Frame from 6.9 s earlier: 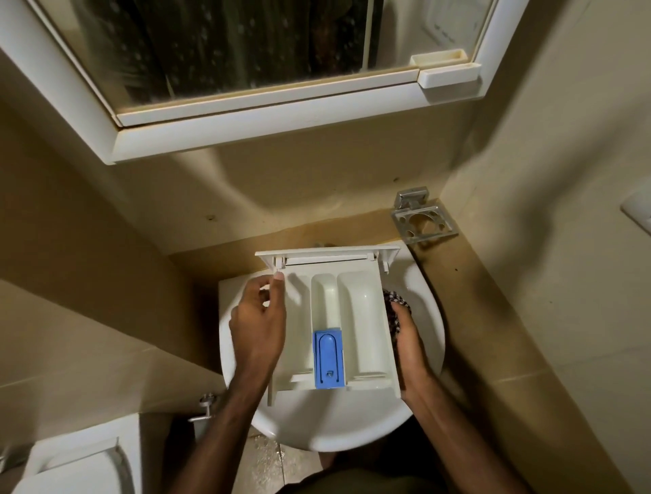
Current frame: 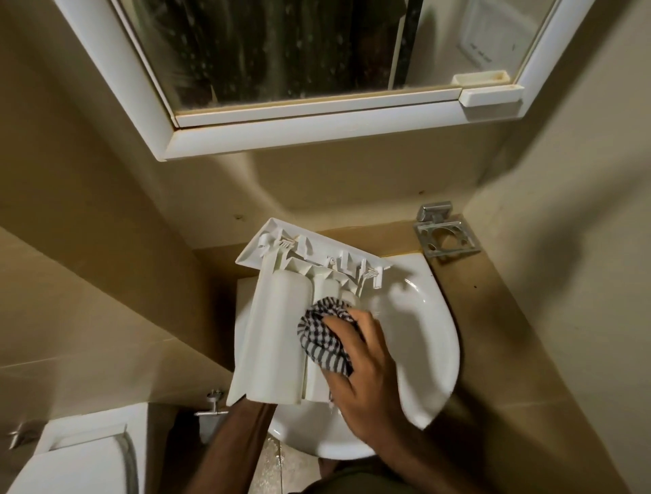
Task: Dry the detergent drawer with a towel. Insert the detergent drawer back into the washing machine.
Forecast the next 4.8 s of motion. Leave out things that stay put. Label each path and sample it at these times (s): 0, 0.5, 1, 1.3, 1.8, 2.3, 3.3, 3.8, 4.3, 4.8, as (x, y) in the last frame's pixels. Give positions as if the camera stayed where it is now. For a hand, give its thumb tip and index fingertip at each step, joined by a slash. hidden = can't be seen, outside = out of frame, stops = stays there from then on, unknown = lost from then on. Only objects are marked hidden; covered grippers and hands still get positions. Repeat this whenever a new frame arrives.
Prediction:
white detergent drawer with blue insert: hidden hidden (324, 329) (339, 340) (340, 332) (335, 337) outside outside outside hidden
black and white checked towel: hidden (455, 273) (460, 204) (430, 230) (438, 238) (438, 238) (438, 238) hidden hidden hidden

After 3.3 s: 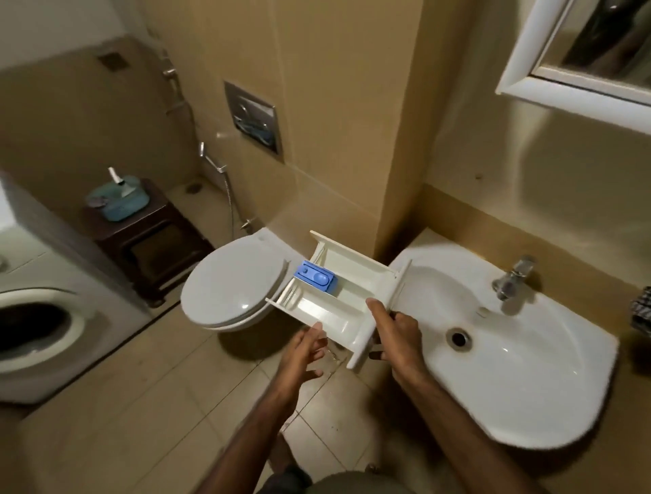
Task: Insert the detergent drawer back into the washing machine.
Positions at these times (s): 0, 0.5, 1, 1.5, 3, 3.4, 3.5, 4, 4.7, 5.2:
white detergent drawer with blue insert: (339, 297) (178, 303) (42, 321) outside outside outside outside outside outside outside
left hand: (315, 327)/(319, 329) (170, 336)/(177, 331) outside/(20, 346) outside outside outside outside outside outside outside
right hand: (363, 303)/(367, 312) (189, 314)/(210, 315) (112, 268)/(128, 287) outside outside outside outside outside stops

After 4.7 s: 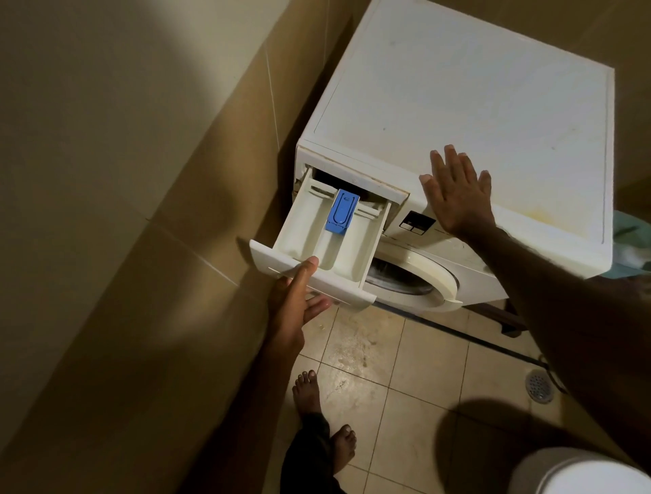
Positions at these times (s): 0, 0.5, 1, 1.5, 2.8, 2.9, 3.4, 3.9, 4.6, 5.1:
white detergent drawer with blue insert: (328, 238) (333, 231) (345, 202) (351, 189) (348, 192) (348, 192) (335, 222) (332, 226) (351, 191) (349, 193)
left hand: (316, 265)/(309, 269) (329, 237)/(315, 243) (347, 187)/(335, 199) (357, 165)/(352, 177) (358, 167)/(346, 181) (358, 168)/(346, 181) (336, 227)/(319, 234) (329, 239)/(319, 244) (358, 167)/(353, 177) (355, 182)/(349, 184)

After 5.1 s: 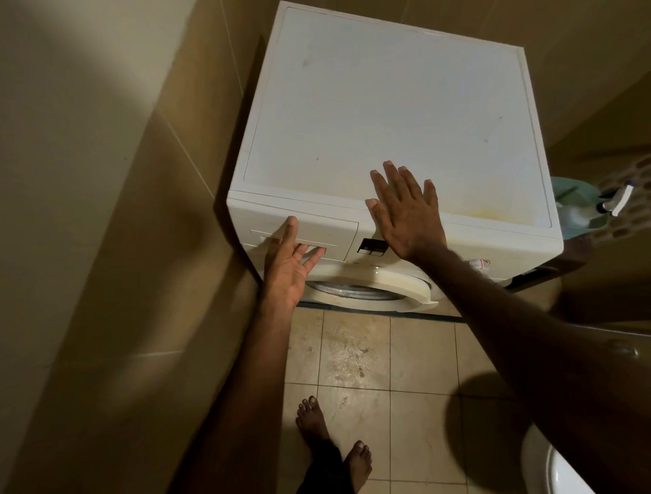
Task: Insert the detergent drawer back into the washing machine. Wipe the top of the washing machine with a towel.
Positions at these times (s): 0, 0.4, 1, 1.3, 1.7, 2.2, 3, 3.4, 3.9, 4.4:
white detergent drawer with blue insert: (297, 233) (296, 233) (288, 269) (286, 275) (290, 254) (295, 234) (314, 230) stops
left hand: (299, 224)/(296, 221) (299, 224)/(297, 220) (283, 300)/(282, 289) (286, 308)/(283, 293) (288, 267)/(285, 257) (296, 226)/(295, 223) (323, 216)/(302, 211) (409, 226)/(391, 203) (595, 235)/(574, 202) (617, 236)/(622, 206)
right hand: (377, 200)/(380, 172) (376, 200)/(380, 172) (376, 200)/(380, 172) (376, 201)/(381, 172) (376, 201)/(381, 171) (376, 200)/(381, 171) (386, 215)/(395, 186) (501, 231)/(514, 204) (637, 240)/(637, 225) (650, 238)/(646, 229)

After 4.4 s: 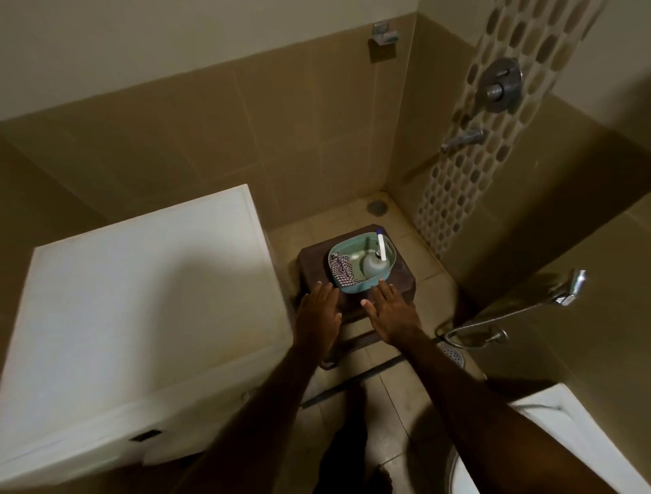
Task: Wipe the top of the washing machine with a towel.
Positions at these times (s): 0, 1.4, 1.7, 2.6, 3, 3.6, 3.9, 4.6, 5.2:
maroon and white checked towel: (342, 269) (361, 261) (352, 258) (262, 318) (281, 284) (246, 325) (202, 377) (160, 377) (252, 306)
left hand: (341, 312)/(337, 284) (350, 258)/(349, 256) (339, 249)/(338, 252) (216, 287)/(236, 290) (129, 324)/(141, 318) (128, 340)/(140, 316) stops
right hand: (367, 300)/(375, 284) (381, 265)/(380, 261) (382, 261)/(385, 255) (261, 312)/(266, 301) (265, 309)/(282, 296) (203, 337)/(249, 309) (176, 399)/(195, 360) (124, 402)/(150, 363) (212, 312)/(243, 287)

